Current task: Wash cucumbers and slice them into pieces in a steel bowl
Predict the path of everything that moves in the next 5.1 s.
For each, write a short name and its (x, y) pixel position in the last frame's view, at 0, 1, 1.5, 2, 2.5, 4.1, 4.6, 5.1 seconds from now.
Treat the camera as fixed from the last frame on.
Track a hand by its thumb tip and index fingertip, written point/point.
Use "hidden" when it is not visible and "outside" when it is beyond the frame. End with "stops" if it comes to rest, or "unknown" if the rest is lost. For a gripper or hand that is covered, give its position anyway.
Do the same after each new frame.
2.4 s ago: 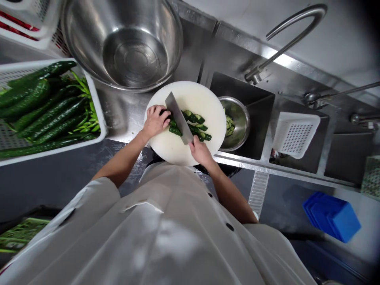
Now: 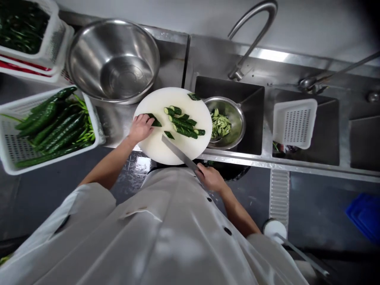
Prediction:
steel cleaver: (182, 155) (178, 145) (176, 146) (179, 144) (178, 145) hidden (292, 192) (287, 185)
long cucumber: (147, 116) (147, 116) (147, 116) (147, 123) (158, 136) hidden hidden hidden
long cucumber: (153, 123) (163, 136) (160, 136) hidden hidden hidden hidden hidden
left hand: (151, 127)/(153, 122) (159, 137)/(163, 137) (161, 140)/(162, 139) (151, 121)/(150, 113) (157, 138)/(161, 135) (193, 164)/(196, 162) (184, 109)/(185, 105) (173, 128)/(175, 126)
right hand: (198, 171)/(197, 169) (191, 166)/(194, 164) (187, 162)/(189, 159) (190, 162)/(193, 159) (190, 166)/(193, 162) unknown

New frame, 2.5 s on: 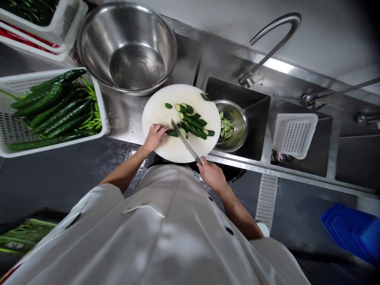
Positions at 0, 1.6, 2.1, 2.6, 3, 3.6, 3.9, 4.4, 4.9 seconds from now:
steel cleaver: (187, 143) hidden (291, 198) (286, 191) (282, 184) (222, 106) (197, 115) (194, 114) (213, 137)
pile of cucumber chunks: (192, 122) (192, 122) (192, 122) (192, 122) (192, 122) (188, 118) (185, 120) (182, 111) (180, 109)
left hand: (166, 134)/(169, 131) (199, 163)/(203, 162) (197, 107)/(197, 103) (184, 125)/(185, 123) (216, 142)/(220, 135) (187, 141)/(189, 125) (188, 138)/(181, 120) (180, 129)/(183, 113) (193, 128)/(197, 126)

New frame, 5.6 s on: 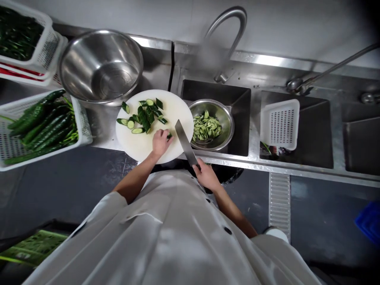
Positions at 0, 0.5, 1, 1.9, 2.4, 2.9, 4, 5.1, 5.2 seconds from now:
steel cleaver: (186, 145) (186, 146) (184, 146) (181, 145) (183, 146) (185, 144) (178, 145) (175, 143) (172, 144)
cucumber chunk: (163, 120) (163, 120) (163, 120) (163, 120) (163, 120) (163, 120) (167, 136) stops
left hand: (172, 139)/(170, 134) (174, 141)/(177, 137) (172, 136)/(177, 137) (170, 137)/(176, 138) (171, 137)/(175, 138) (169, 134)/(174, 134) (166, 134)/(167, 135) stops
right hand: (194, 166)/(193, 165) (192, 168)/(192, 166) (191, 170)/(192, 169) (188, 169)/(190, 167) (189, 169)/(191, 168) (191, 168)/(192, 165) (186, 168)/(188, 165) (180, 167)/(183, 163) (180, 166)/(183, 163)

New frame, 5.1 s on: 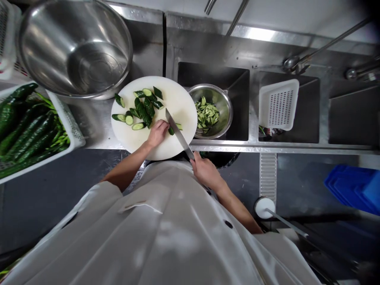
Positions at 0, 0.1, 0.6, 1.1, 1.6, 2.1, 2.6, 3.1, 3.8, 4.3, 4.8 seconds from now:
steel cleaver: (180, 136) (178, 137) (180, 137) (184, 140) (209, 123) (190, 135) (189, 132) (183, 131) (184, 131) (186, 136) (187, 135)
cucumber chunk: hidden hidden hidden hidden (150, 120) (176, 127) (177, 128) (176, 129) (176, 127) hidden hidden
left hand: (168, 126)/(169, 129) (168, 126)/(169, 129) (167, 126)/(169, 129) (157, 127)/(161, 126) (156, 128)/(158, 126) (172, 131)/(176, 129) (172, 128)/(177, 128) (171, 128)/(176, 129) (171, 129)/(176, 130) (162, 107)/(163, 105) (164, 116)/(164, 116)
right hand: (190, 160)/(191, 155) (190, 159)/(190, 155) (190, 159)/(191, 155) (198, 163)/(197, 160) (213, 142)/(211, 142) (201, 158)/(202, 155) (199, 153)/(200, 150) (197, 153)/(197, 150) (195, 152)/(195, 148) (200, 154)/(198, 155) unknown

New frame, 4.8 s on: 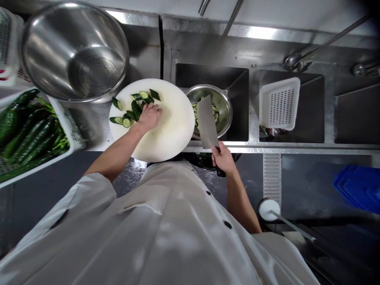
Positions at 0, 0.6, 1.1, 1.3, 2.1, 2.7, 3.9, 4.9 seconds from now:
steel cleaver: (183, 137) (184, 135) (181, 133) (178, 130) (179, 131) (178, 131) (206, 120) (183, 134)
cucumber chunk: (158, 109) (171, 127) (172, 128) (170, 128) (170, 128) (170, 128) hidden hidden
cucumber chunk: (136, 129) (136, 129) (136, 129) (136, 129) (136, 129) (136, 129) (156, 133) (171, 128)
left hand: (161, 118)/(161, 118) (167, 130)/(171, 127) (170, 130)/(172, 128) (170, 129)/(173, 128) (168, 128)/(172, 129) (167, 129)/(171, 129) (163, 133)/(159, 132) (168, 129)/(172, 129)

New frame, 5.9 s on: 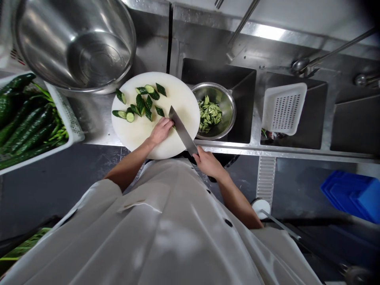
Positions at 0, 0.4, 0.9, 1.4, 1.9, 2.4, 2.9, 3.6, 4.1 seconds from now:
steel cleaver: (184, 133) (186, 135) (192, 134) (214, 123) (188, 137) (186, 133) (186, 134) (180, 128) (181, 128)
cucumber chunk: (160, 112) (160, 112) (160, 110) (172, 120) (171, 125) stops
left hand: (170, 125)/(174, 126) (168, 125)/(174, 127) (161, 119)/(165, 114) (172, 121)/(171, 121) (171, 129)/(172, 124) (171, 125)/(176, 123) (171, 126)/(176, 126) stops
right hand: (195, 155)/(194, 152) (197, 156)/(195, 153) (201, 158)/(200, 156) (212, 144)/(212, 143) (197, 159)/(197, 156) (194, 157)/(195, 153) (198, 157)/(198, 153) (194, 152)/(193, 148) (191, 150)/(191, 147)

